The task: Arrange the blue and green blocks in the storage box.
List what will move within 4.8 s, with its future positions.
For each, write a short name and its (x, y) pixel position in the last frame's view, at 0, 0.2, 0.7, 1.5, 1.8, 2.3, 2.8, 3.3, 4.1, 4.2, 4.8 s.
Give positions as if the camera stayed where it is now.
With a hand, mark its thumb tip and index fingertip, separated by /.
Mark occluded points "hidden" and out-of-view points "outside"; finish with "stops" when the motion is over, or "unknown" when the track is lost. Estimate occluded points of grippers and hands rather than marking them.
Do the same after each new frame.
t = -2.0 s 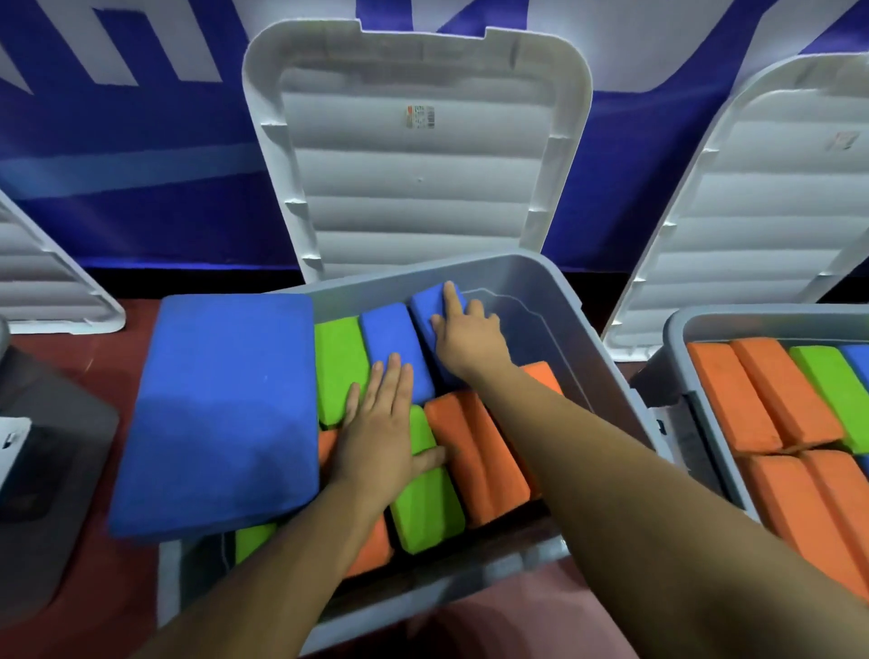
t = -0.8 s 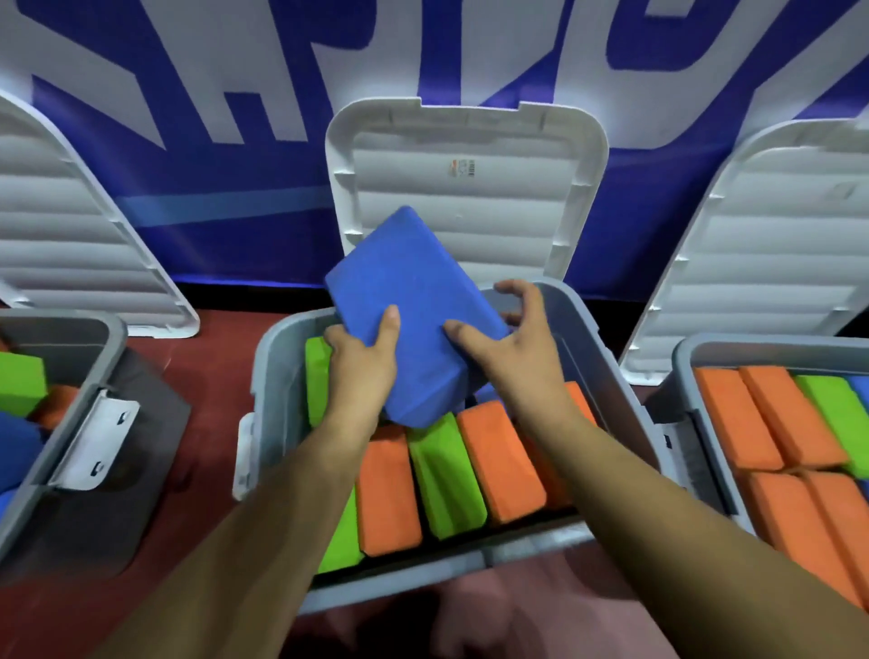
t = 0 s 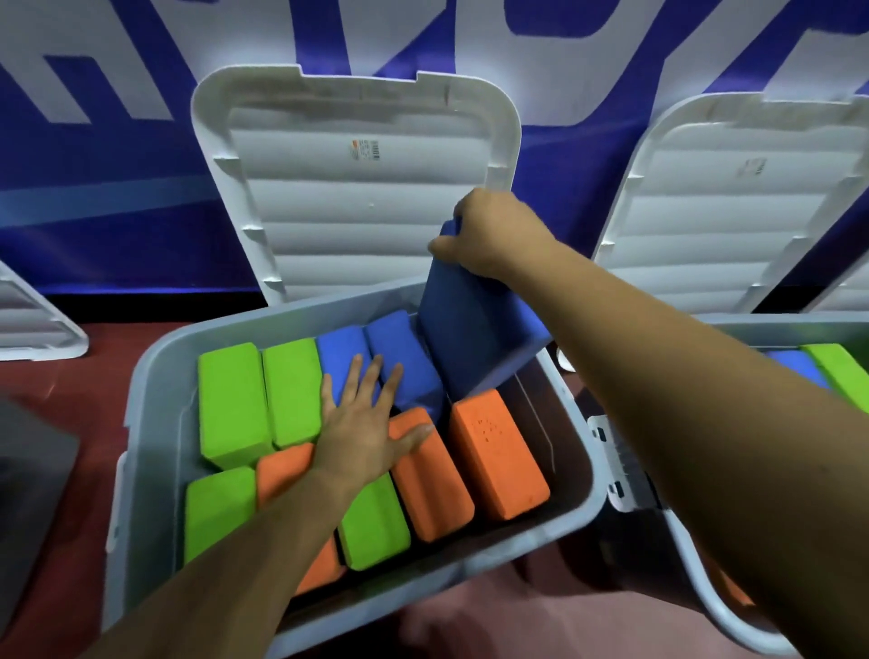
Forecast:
blue foam block: (475, 319) (471, 334) (466, 339) (488, 390) (487, 387) (489, 389) (500, 394) (487, 394) (483, 389) (483, 390) (490, 401)
orange foam block: (430, 478) (430, 478) (430, 478) (430, 478) (430, 478) (409, 533) (411, 517) (408, 546) (416, 525) (421, 525) (409, 533)
left hand: (427, 425)/(394, 371) (427, 427)/(397, 372) (423, 428)/(401, 371) (443, 421)/(432, 381) (460, 437)/(439, 374) (489, 525)/(452, 470) (495, 542)/(483, 484) (451, 417)/(411, 375) (459, 551)/(399, 467) (464, 547)/(407, 472) (370, 539)/(365, 445)
right hand: (443, 238)/(471, 237) (434, 265)/(455, 257) (460, 313)/(466, 292) (495, 370)/(500, 342) (486, 373)/(501, 346) (505, 410)/(502, 375) (517, 413)/(510, 370) (491, 390)/(508, 353) (484, 387)/(502, 352) (485, 385)/(501, 351) (372, 537)/(440, 465)

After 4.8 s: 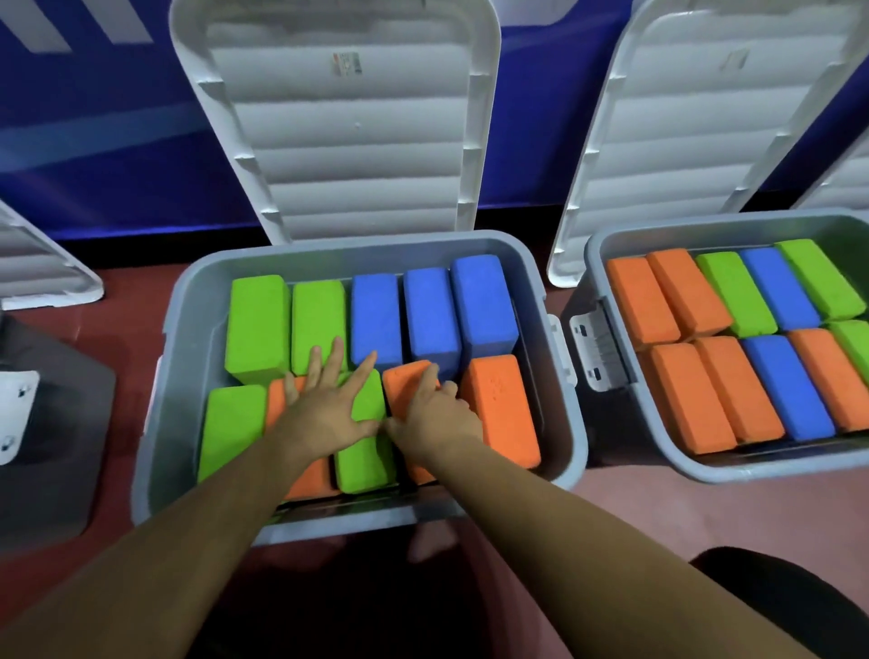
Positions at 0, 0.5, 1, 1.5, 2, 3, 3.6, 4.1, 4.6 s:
blue foam block: (485, 304) (485, 304) (485, 304) (485, 304) (485, 304) (462, 304) (480, 306) stops
left hand: (383, 424)/(372, 350) (377, 420)/(370, 348) (376, 414)/(357, 361) (398, 430)/(342, 384) (410, 421)/(358, 367) (403, 359)/(381, 314) (302, 364)/(285, 317) (309, 366)/(299, 323) (257, 412)/(257, 329)
right hand: (385, 419)/(439, 362) (400, 424)/(434, 358) (402, 418)/(443, 358) (420, 402)/(437, 353) (438, 408)/(443, 357) (435, 328)/(467, 293) (424, 329)/(461, 294) (325, 384)/(346, 330) (302, 402)/(335, 330)

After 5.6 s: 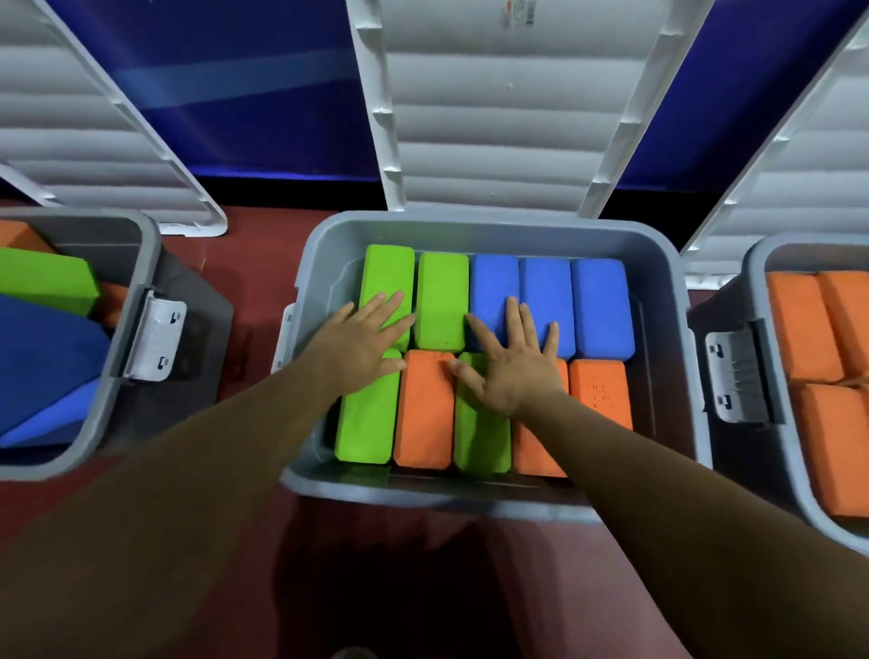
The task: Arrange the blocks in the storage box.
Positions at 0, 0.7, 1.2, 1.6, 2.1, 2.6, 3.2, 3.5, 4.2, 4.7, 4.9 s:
blue foam block: (43, 360) (43, 360) (43, 360) (43, 360) outside outside (129, 327) (105, 335) outside stops
green foam block: (48, 280) (48, 280) (48, 280) (48, 280) (57, 300) outside outside outside (9, 332) outside outside

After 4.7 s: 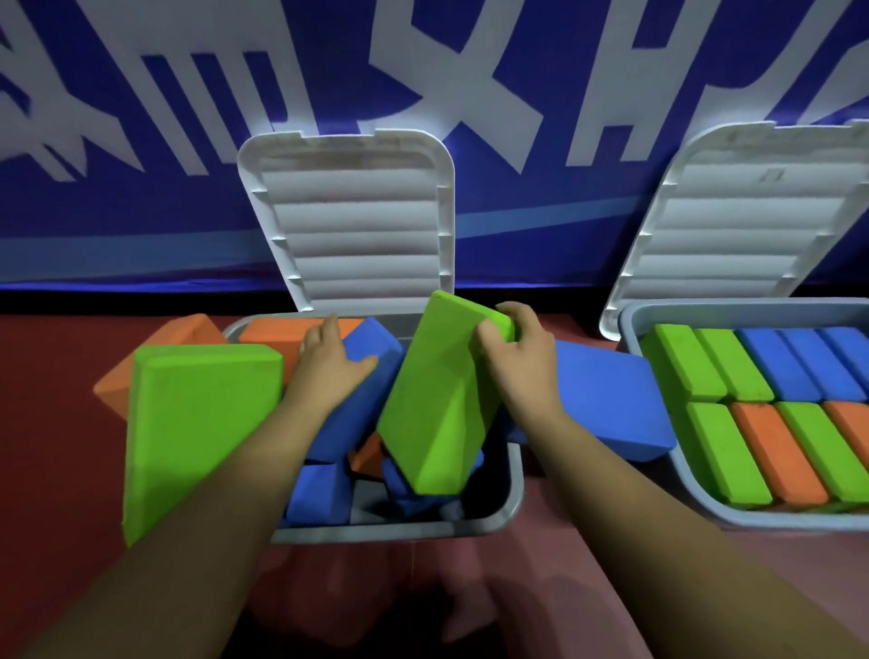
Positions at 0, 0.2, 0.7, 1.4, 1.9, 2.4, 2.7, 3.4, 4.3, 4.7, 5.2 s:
green foam block: (443, 391) (455, 383) (576, 360) (572, 419) stops
blue foam block: (356, 387) (352, 389) (415, 258) (605, 318) (608, 336) stops
green foam block: (197, 428) (197, 428) (197, 428) (197, 428) (197, 428) (197, 428) (323, 446) (309, 414) (271, 279) (287, 193) (476, 208)
blue foam block: (424, 486) (424, 486) (424, 486) (424, 486) (424, 486) (424, 486) (424, 486) (416, 458) (393, 334) (406, 66) (580, 121)
left hand: (369, 362)/(334, 325) (373, 394)/(342, 355) (393, 216)/(360, 226) (579, 259)/(499, 240) (490, 261)/(456, 254) (314, 390)/(316, 397) (317, 443)/(307, 430) (321, 424)/(280, 371) (195, 251)/(165, 243) (194, 139)/(182, 157) (418, 150)/(411, 181)
right hand: (480, 325)/(492, 308) (512, 325)/(542, 313) (690, 301)/(683, 322) (768, 323)/(707, 329) (664, 257)/(664, 247) (352, 371)/(387, 367) (324, 453)/(333, 450) (426, 487)/(391, 436) (383, 333)/(434, 272) (425, 150)/outside (748, 36)/(697, 73)

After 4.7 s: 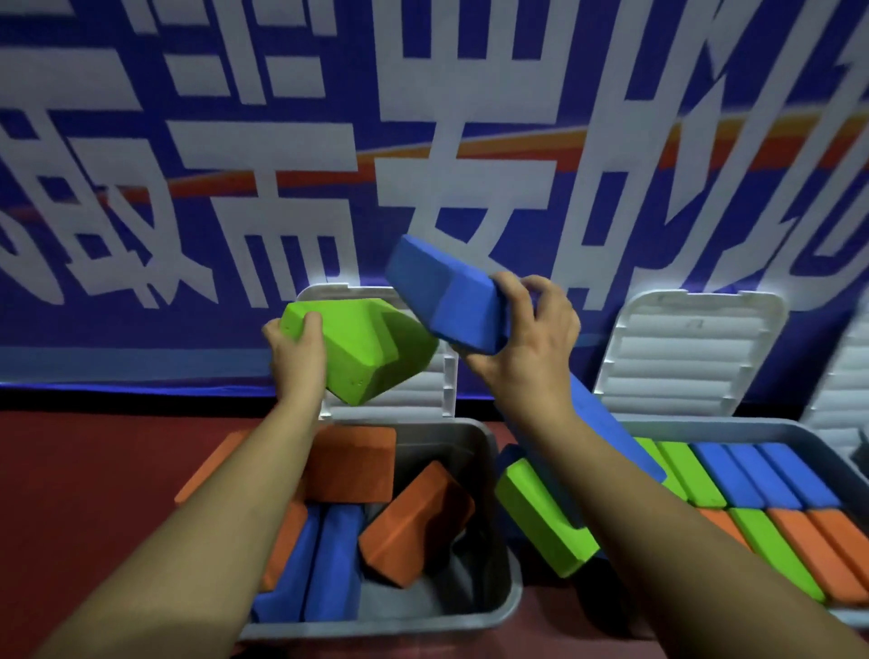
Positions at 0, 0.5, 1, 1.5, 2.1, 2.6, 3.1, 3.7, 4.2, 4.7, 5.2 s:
green foam block: (361, 348) (490, 361) (543, 407) (545, 405) (604, 442) (505, 443) stops
blue foam block: (449, 294) (554, 320) (589, 360) (588, 358) (607, 375) (632, 381) (495, 392) stops
orange foam block: (415, 523) (415, 523) (415, 523) (415, 523) (415, 523) (415, 523) (410, 519) (410, 520) (415, 539) (424, 555) (440, 535)
blue foam block: (335, 563) (335, 563) (335, 563) (335, 563) (335, 563) (335, 563) (335, 563) (338, 560) (338, 558) (339, 558) (370, 565)
left hand: (312, 317)/(296, 323) (447, 324)/(440, 339) (511, 358)/(487, 366) (510, 358)/(494, 363) (569, 410)/(544, 418) (515, 371)/(496, 375) (365, 511)/(366, 509) (355, 591)/(330, 554) (348, 598)/(331, 559) (352, 611)/(335, 562) (382, 516)/(360, 516)
right hand: (462, 342)/(498, 277) (621, 307)/(604, 311) (640, 366)/(622, 360) (585, 327)/(607, 319) (681, 377)/(690, 372) (645, 321)/(650, 310) (423, 490)/(444, 469) (415, 494)/(454, 467) (433, 515)/(459, 507) (413, 558)/(462, 513) (429, 533)/(460, 493)

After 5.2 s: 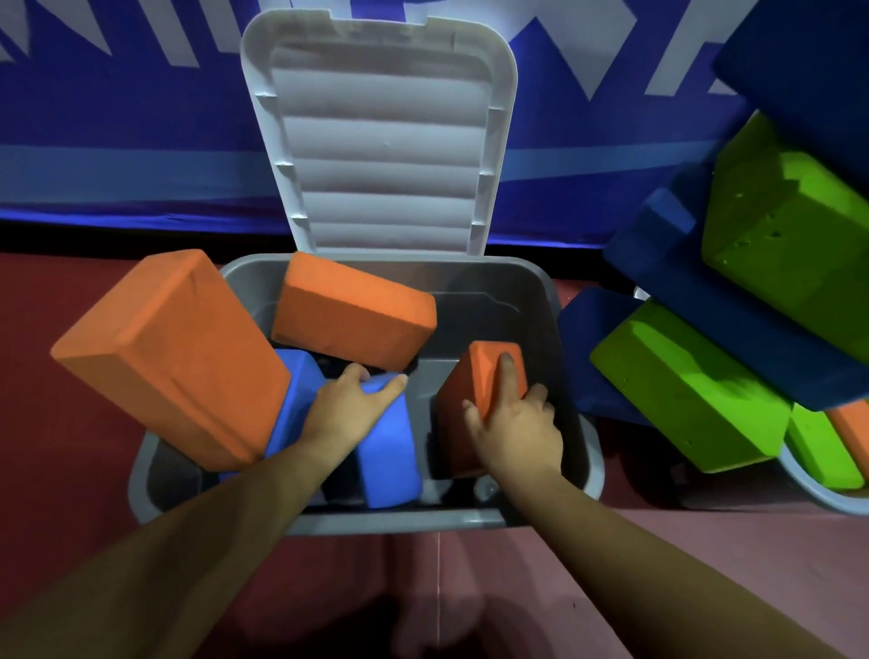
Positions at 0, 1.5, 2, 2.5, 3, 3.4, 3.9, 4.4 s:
orange foam block: (481, 405) (519, 418) stops
blue foam block: (387, 442) (463, 429) (436, 448) stops
orange foam block: (174, 359) (174, 359) (223, 387) (314, 310) (405, 412) (413, 432) (410, 427) (404, 427)
blue foam block: (289, 405) (289, 405) (289, 405) (289, 405) (274, 429) (284, 431) (282, 444) (329, 439)
orange foam block: (354, 311) (354, 311) (321, 328) (244, 356) stops
left hand: (400, 381)/(367, 380) (473, 449)/(469, 389) (215, 249)/(207, 222) (298, 367)/(217, 289) (291, 440)/(232, 416) (301, 468)/(253, 406) (314, 383)/(292, 386) (356, 464)/(310, 380)
right hand: (468, 403)/(512, 353) (497, 454)/(537, 402) (323, 293)/(352, 287) (205, 239)/(309, 239) (364, 397)/(378, 344) (372, 444)/(390, 388) (373, 435)/(398, 385) (372, 439)/(398, 388)

